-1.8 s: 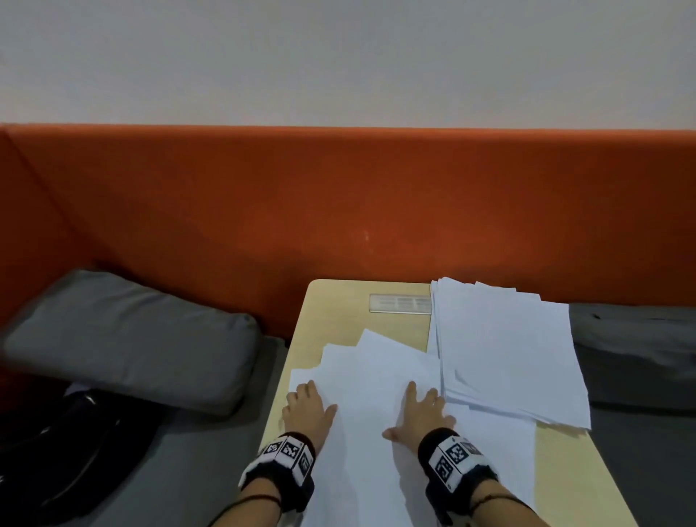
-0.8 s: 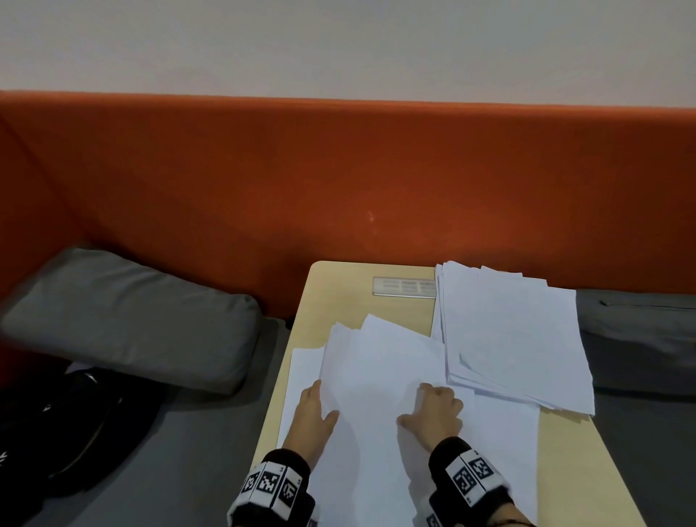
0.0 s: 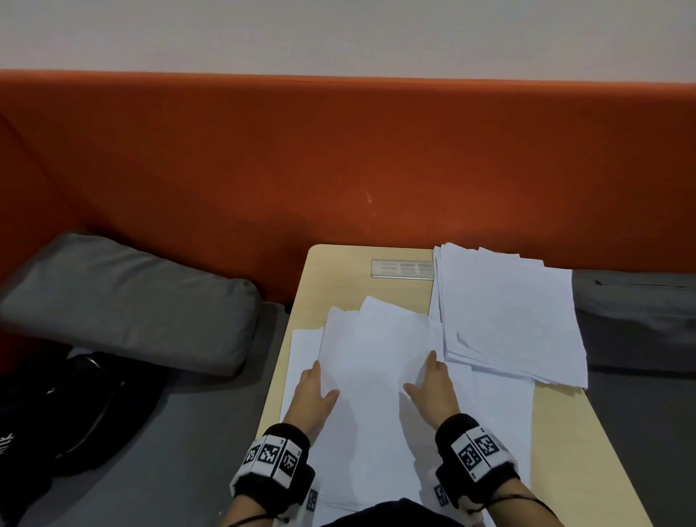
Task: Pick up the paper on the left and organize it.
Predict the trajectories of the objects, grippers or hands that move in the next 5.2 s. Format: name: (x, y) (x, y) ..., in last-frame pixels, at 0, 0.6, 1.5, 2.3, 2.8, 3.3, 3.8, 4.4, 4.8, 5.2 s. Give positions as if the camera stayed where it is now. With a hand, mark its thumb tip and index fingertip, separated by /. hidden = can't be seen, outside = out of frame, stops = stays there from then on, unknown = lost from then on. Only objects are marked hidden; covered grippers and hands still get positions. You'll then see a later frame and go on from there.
bundle of white paper sheets: (376, 397) (388, 386) (403, 395) (391, 394) (379, 317) (409, 357) (409, 377) (407, 374) (393, 380) (401, 343)
left hand: (336, 385)/(319, 358) (326, 377)/(324, 369) (329, 375)/(322, 343) (339, 374)/(354, 362) (323, 306)/(322, 286) (323, 378)/(318, 364) (328, 370)/(332, 366) (314, 369)/(316, 370) (333, 359)/(341, 343) (333, 333)/(335, 326)
right hand: (407, 380)/(434, 348) (449, 365)/(439, 362) (468, 387)/(459, 374) (444, 374)/(442, 361) (422, 323)/(425, 307) (452, 363)/(451, 363) (457, 385)/(457, 382) (449, 382)/(449, 381) (434, 382)/(434, 377) (443, 355)/(444, 340)

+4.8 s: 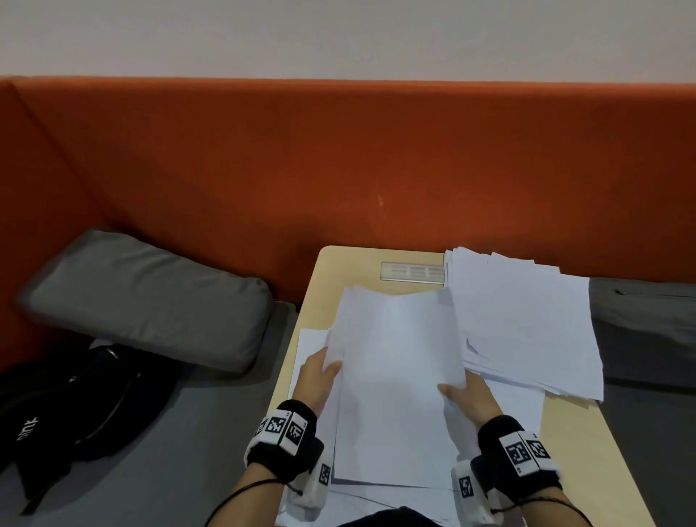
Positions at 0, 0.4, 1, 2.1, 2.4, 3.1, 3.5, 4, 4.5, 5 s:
bundle of white paper sheets: (397, 384) (406, 346) (405, 304) (436, 307) (415, 384) (425, 378) (434, 382) (429, 352) (409, 380) (435, 376)
left hand: (338, 360)/(346, 344) (338, 334)/(340, 327) (353, 318)/(357, 309) (326, 362)/(333, 360) (335, 375)/(332, 362) (344, 368)/(347, 347) (362, 369)/(360, 372) (356, 347)/(357, 362) (355, 344)/(352, 340) (347, 364)/(341, 348)
right hand: (440, 388)/(439, 382) (449, 360)/(451, 345) (440, 319)/(443, 308) (468, 323)/(467, 325) (456, 386)/(462, 384) (475, 389)/(481, 391) (482, 391)/(484, 391) (467, 366)/(467, 365) (445, 385)/(444, 379) (479, 372)/(480, 367)

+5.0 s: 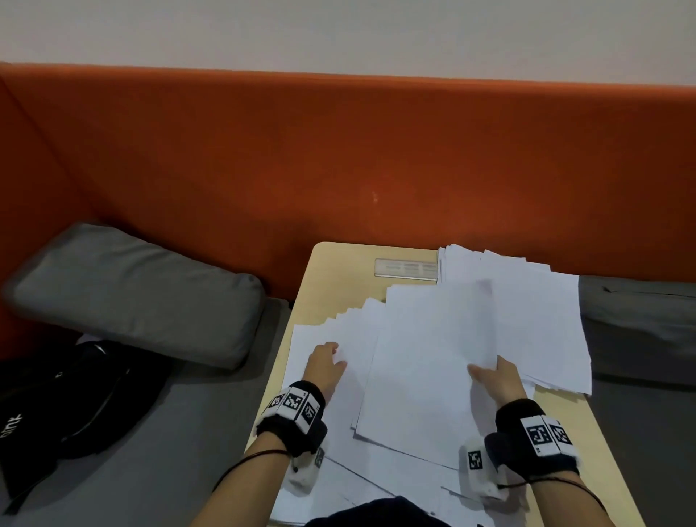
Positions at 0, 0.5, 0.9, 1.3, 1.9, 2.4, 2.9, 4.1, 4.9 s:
bundle of white paper sheets: (427, 372) (424, 382) (422, 376) (430, 363) (409, 321) (402, 310) (396, 318) (425, 389) (416, 394)
left hand: (340, 359)/(334, 343) (337, 364)/(338, 350) (345, 357)/(350, 365) (324, 342)/(327, 346) (355, 330)/(349, 305) (353, 285)/(346, 261) (350, 288)/(357, 279) (338, 367)/(334, 348) (347, 360)/(346, 355)
right hand: (471, 368)/(472, 362) (466, 382)/(469, 377) (471, 380)/(476, 374) (479, 369)/(485, 359) (445, 339)/(454, 332) (438, 308)/(439, 300) (434, 309)/(434, 306) (470, 378)/(474, 382) (460, 386)/(466, 386)

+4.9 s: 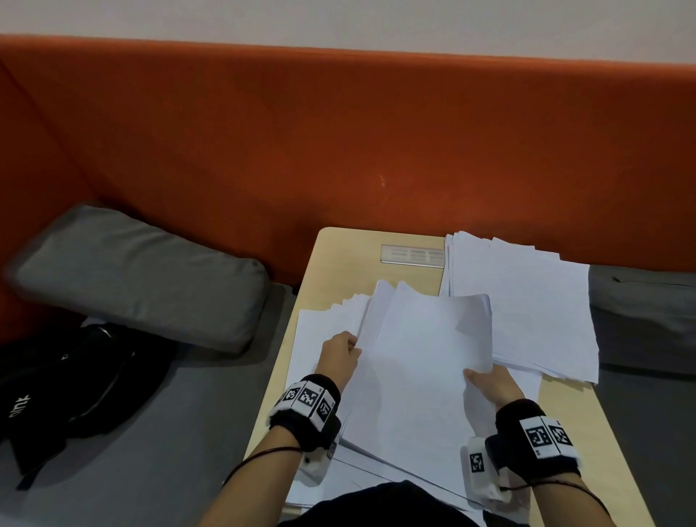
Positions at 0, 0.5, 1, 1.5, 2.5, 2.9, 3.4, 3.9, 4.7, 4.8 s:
bundle of white paper sheets: (422, 380) (414, 379) (408, 384) (400, 373) (405, 298) (400, 295) (421, 352) (409, 371) (410, 368) (414, 361)
left hand: (354, 347)/(353, 341) (320, 352)/(317, 337) (329, 347)/(326, 333) (361, 353)/(360, 330) (354, 268)/(362, 260) (356, 277)/(359, 269) (336, 341)/(322, 328) (338, 344)/(331, 321) (340, 344)/(346, 337) (337, 336)/(341, 338)
right hand: (467, 373)/(472, 374) (458, 366)/(458, 368) (451, 368)/(455, 371) (446, 356)/(448, 356) (446, 284)/(447, 285) (429, 305)/(431, 298) (462, 348)/(464, 351) (451, 367)/(456, 370) (451, 364)/(456, 367) (454, 359)/(458, 361)

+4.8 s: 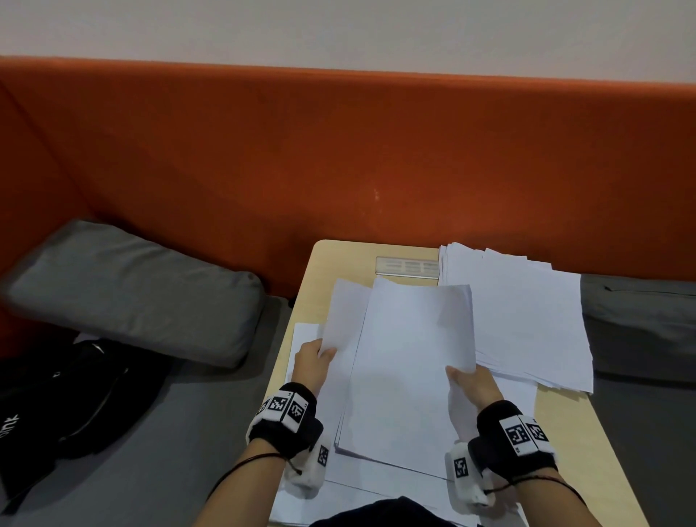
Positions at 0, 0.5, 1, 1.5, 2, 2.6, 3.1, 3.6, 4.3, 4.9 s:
bundle of white paper sheets: (410, 373) (403, 362) (411, 371) (410, 377) (409, 378) (409, 376) (407, 365) (410, 313) (403, 377) (402, 380)
left hand: (332, 350)/(336, 351) (328, 333)/(330, 339) (328, 351)/(316, 344) (329, 344)/(315, 313) (327, 349)/(313, 331) (328, 348)/(334, 334) (330, 336)/(327, 332) (355, 297)/(359, 274) (323, 359)/(310, 353) (322, 350)/(325, 343)
right hand: (449, 371)/(453, 372) (439, 358)/(443, 360) (448, 369)/(451, 371) (450, 375)/(452, 375) (448, 374)/(452, 374) (444, 373)/(447, 373) (442, 364)/(444, 366) (448, 316)/(470, 293) (449, 378)/(450, 382) (446, 382)/(447, 385)

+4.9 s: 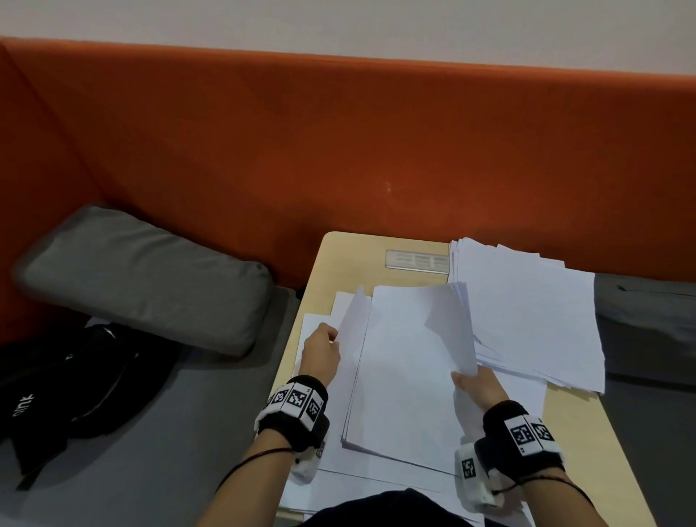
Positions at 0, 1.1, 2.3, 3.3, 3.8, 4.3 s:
bundle of white paper sheets: (410, 374) (404, 275) (413, 299) (402, 363) (414, 299) (395, 298)
left hand: (331, 341)/(334, 334) (345, 262)/(338, 237) (371, 311)/(361, 289) (336, 333)/(346, 323) (357, 295)/(358, 273) (339, 279)/(335, 256)
right hand: (454, 377)/(455, 380) (452, 292)/(447, 282) (449, 305)/(450, 299) (442, 356)/(448, 361) (442, 318)/(442, 311) (429, 305)/(427, 302)

